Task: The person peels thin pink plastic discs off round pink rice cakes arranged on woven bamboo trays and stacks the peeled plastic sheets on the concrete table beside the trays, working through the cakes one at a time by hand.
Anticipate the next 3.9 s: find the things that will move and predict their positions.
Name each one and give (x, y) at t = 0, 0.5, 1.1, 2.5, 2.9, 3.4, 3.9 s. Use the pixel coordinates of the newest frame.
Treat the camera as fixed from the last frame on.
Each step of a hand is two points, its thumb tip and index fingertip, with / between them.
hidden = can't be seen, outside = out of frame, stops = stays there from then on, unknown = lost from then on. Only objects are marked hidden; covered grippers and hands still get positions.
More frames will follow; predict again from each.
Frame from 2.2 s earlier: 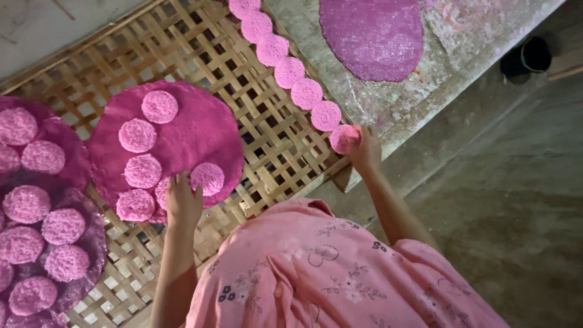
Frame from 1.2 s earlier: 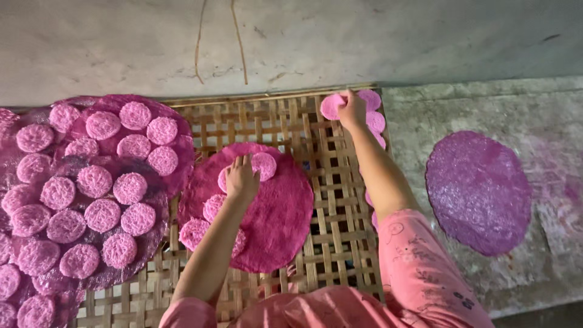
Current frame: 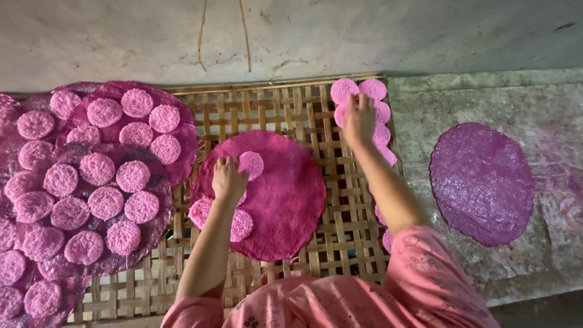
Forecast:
pink rice cake: (250, 165) (336, 144) (351, 139) stops
pink rice cake: (225, 196) (225, 196) (228, 193) (354, 163) stops
pink rice cake: (202, 213) (207, 215) (213, 217) (302, 207) (356, 184) (360, 189) (360, 189)
pink rice cake: (238, 225) (238, 225) (238, 225) (238, 225) (239, 219) (274, 238) (360, 212)
left hand: (245, 170)/(234, 162) (226, 191)/(210, 175) (212, 213)/(206, 206) (295, 214)/(297, 203) (239, 225)/(229, 198) (269, 237)/(261, 231) (264, 265)/(258, 235)
right hand: (348, 113)/(346, 97) (343, 141)/(342, 133) (242, 197)/(227, 196) (315, 194)/(312, 191) (361, 180)/(366, 174) (282, 236)/(278, 232) (366, 207)/(368, 200)

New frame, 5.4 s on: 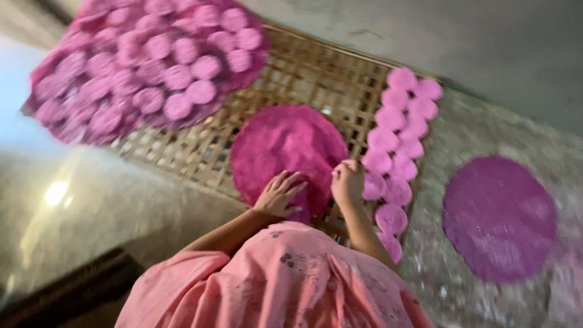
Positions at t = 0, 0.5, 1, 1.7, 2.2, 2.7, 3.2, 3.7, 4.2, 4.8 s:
magenta plastic sheet: (290, 161) (389, 186) (501, 213) stops
translucent purple plastic sheet: (164, 77) (164, 77) (166, 74) (161, 76) (233, 134) (240, 136) stops
pink rice cake: (206, 67) (206, 67) (206, 67) (206, 67) (257, 118) (295, 146) (358, 202) (361, 190) stops
pink rice cake: (200, 92) (200, 92) (200, 92) (200, 92) (254, 146) (265, 154) (274, 161) (311, 212) (356, 237) (358, 242)
pink rice cake: (195, 58) (195, 58) (195, 58) (195, 58) (253, 108) (261, 115) (261, 115) (261, 115) (264, 118) (308, 147)
pink rice cake: (182, 58) (182, 58) (182, 58) (182, 58) (237, 109) stops
pink rice cake: (158, 59) (158, 59) (158, 59) (158, 59) (211, 117) (205, 113) stops
pink rice cake: (148, 87) (148, 87) (148, 87) (148, 87) (233, 163) (247, 174) stops
pink rice cake: (152, 72) (152, 72) (152, 72) (152, 72) (218, 128) (223, 132) stops
pink rice cake: (125, 72) (125, 72) (125, 72) (125, 72) (205, 155) (217, 161) stops
pink rice cake: (129, 64) (129, 64) (129, 64) (129, 64) (189, 139) (195, 142) stops
left hand: (300, 209)/(305, 181) (239, 165)/(235, 152) (208, 121)/(206, 106) (210, 107)/(208, 100) (269, 137)/(272, 121) (301, 164)/(302, 154) (275, 166)/(280, 149) (296, 204)/(309, 189) (261, 124)/(263, 105) (282, 148)/(283, 126)

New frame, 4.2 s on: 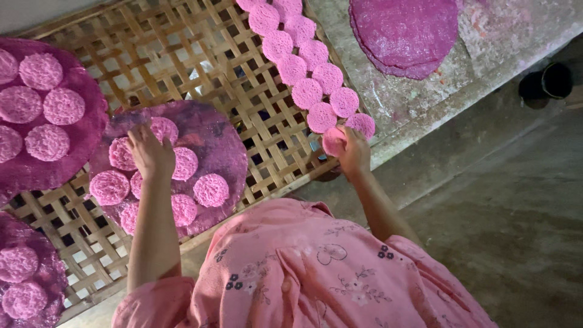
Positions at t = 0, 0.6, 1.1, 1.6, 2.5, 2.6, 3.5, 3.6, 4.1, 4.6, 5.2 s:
pink rice cake: (162, 131) (228, 114) outside outside stops
pink rice cake: (123, 153) (123, 153) (133, 155) (132, 107) (223, 2) stops
pink rice cake: (181, 163) (181, 163) (181, 163) (181, 163) (187, 165) (188, 161) (237, 29) stops
pink rice cake: (109, 187) (109, 187) (109, 187) (109, 187) (109, 187) (109, 187) (117, 163) (151, 137) (250, 63) (252, 56) (252, 56)
pink rice cake: (210, 190) (210, 190) (210, 190) (210, 190) (210, 190) (210, 190) (210, 190) (210, 190) (215, 189) (217, 156) (266, 81)
left hand: (166, 138)/(145, 121) (211, 139)/(189, 121) (127, 165)/(111, 165) (139, 112)/(142, 123) (184, 164)/(174, 160) (195, 154)/(178, 145) (125, 159)/(117, 155) (169, 142)/(149, 137) (212, 195)/(200, 179) (222, 161)/(213, 158) (155, 182)/(124, 176)
right hand: (337, 139)/(340, 126) (228, 112)/(225, 104) outside (171, 3)/(175, 24) (210, 30)/(208, 30) (206, 112)/(206, 120) (208, 73)/(206, 62) (192, 109)/(188, 116) (253, 57)/(255, 49) (233, 132)/(229, 146) (269, 75)/(264, 60)

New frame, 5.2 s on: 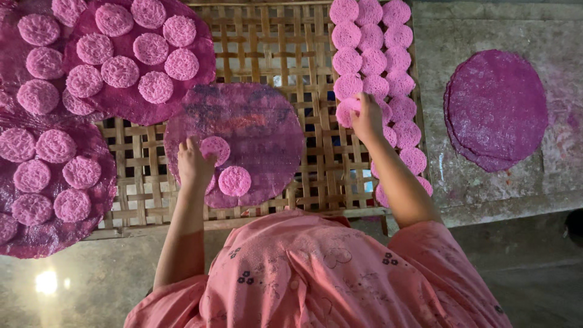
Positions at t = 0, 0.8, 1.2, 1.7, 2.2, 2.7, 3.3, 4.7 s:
translucent purple plastic sheet: (234, 146) (234, 146) (234, 146) (234, 146) (234, 146) (234, 146) (251, 136) (498, 115)
pink rice cake: (215, 150) (350, 137) stops
pink rice cake: (234, 180) (237, 180) (240, 180) (343, 163) (359, 164) stops
pink rice cake: (195, 180) (195, 180) (195, 180) (215, 176) (227, 181) (354, 193) (362, 192) (362, 192)
left hand: (214, 155)/(193, 139) (244, 190)/(241, 163) (238, 179)/(236, 170) (216, 185)/(210, 161) (226, 186)/(224, 177) (284, 196)/(288, 175) (282, 186)/(283, 177) (189, 113)/(180, 94)
right hand: (352, 109)/(355, 95) (357, 138)/(360, 127) (305, 164)/(307, 158) (352, 166)/(357, 160) (336, 170)/(338, 164) (359, 197)/(365, 185) (337, 183)/(338, 179) (395, 115)/(402, 104)

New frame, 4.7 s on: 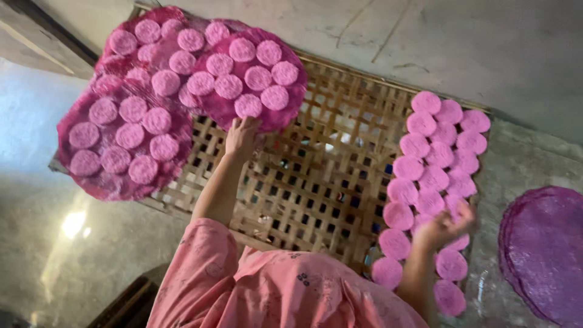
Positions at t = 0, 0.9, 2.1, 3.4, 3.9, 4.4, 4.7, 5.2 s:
magenta plastic sheet: (251, 80) (272, 138) (280, 135) stops
pink rice cake: (284, 73) (311, 123) (317, 124) (399, 116) stops
pink rice cake: (269, 52) (291, 106) (403, 97) stops
pink rice cake: (241, 49) (260, 107) (260, 110) (362, 140) (391, 135) stops
pink rice cake: (274, 97) (307, 149) (309, 149) (309, 149) (309, 154) (368, 163) (383, 160) (385, 159)
pink rice cake: (258, 77) (285, 132) (289, 129) (289, 129) (289, 129) (289, 129) (290, 133) (354, 182)
pink rice cake: (248, 107) (281, 165) (282, 166) stops
pink rice cake: (200, 83) (224, 147) (232, 141) stops
pink rice cake: (229, 87) (259, 149) (260, 143) stops
pink rice cake: (219, 65) (239, 125) (248, 122) stops
left hand: (263, 135)/(263, 118) (288, 103)/(283, 86) (322, 128)/(317, 124) (318, 160)/(325, 136) (306, 146)/(307, 143) (293, 138)/(290, 117) (289, 137)/(284, 123) (288, 175)/(302, 155)
right hand: (446, 210)/(457, 203) (323, 137)/(320, 136) (370, 104)/(370, 110) (370, 147)/(369, 141) (390, 138)/(397, 133) (374, 165)/(375, 159) (387, 158)/(398, 151) (356, 184)/(358, 177)

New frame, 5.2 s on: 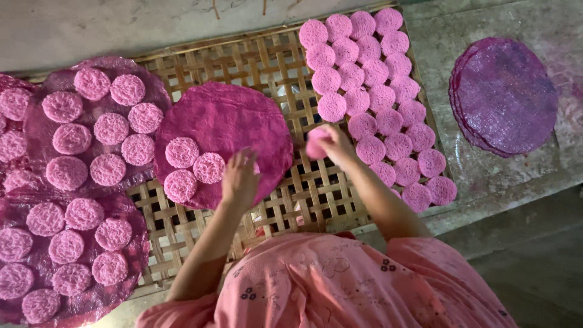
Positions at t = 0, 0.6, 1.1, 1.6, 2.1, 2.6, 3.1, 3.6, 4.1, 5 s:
magenta plastic sheet: (223, 146) (223, 146) (223, 146) (223, 146) (223, 146) (223, 146) (223, 146) (257, 159) (257, 158) (243, 173)
pink rice cake: (317, 143) (341, 131) (341, 131) (341, 131) (341, 131) (341, 131) (341, 131) (341, 131) (341, 131) hidden
pink rice cake: (248, 169) (276, 177) (345, 154) (347, 155) (347, 155) (347, 155) (347, 155) (347, 155) (347, 155) hidden
pink rice cake: (180, 185) (180, 185) (184, 183) (240, 218) (352, 181) stops
pink rice cake: (210, 168) (210, 168) (210, 168) (210, 168) (218, 165) (291, 225) (316, 212) (358, 213) (361, 208) (364, 211)
pink rice cake: (181, 152) (181, 152) (181, 152) (181, 152) (181, 152) (181, 152) (181, 152) (181, 152) (181, 152) (311, 88)
left hand: (255, 175)/(255, 148) (283, 182)/(280, 174) (195, 180)/(176, 166) (250, 224)/(240, 213) (223, 164)/(217, 140) (287, 231)/(282, 208) (219, 178)/(198, 159) (216, 180)/(198, 159) (201, 173)/(190, 159) (190, 191)/(195, 183)
right hand: (318, 142)/(316, 133) (305, 163)/(304, 155) (351, 154)/(352, 142) (272, 201)/(261, 206) (357, 181)/(363, 166) (304, 207)/(291, 208) (326, 218)/(335, 207) (364, 215)/(373, 200) (369, 204)/(373, 198) (307, 81)/(306, 71)

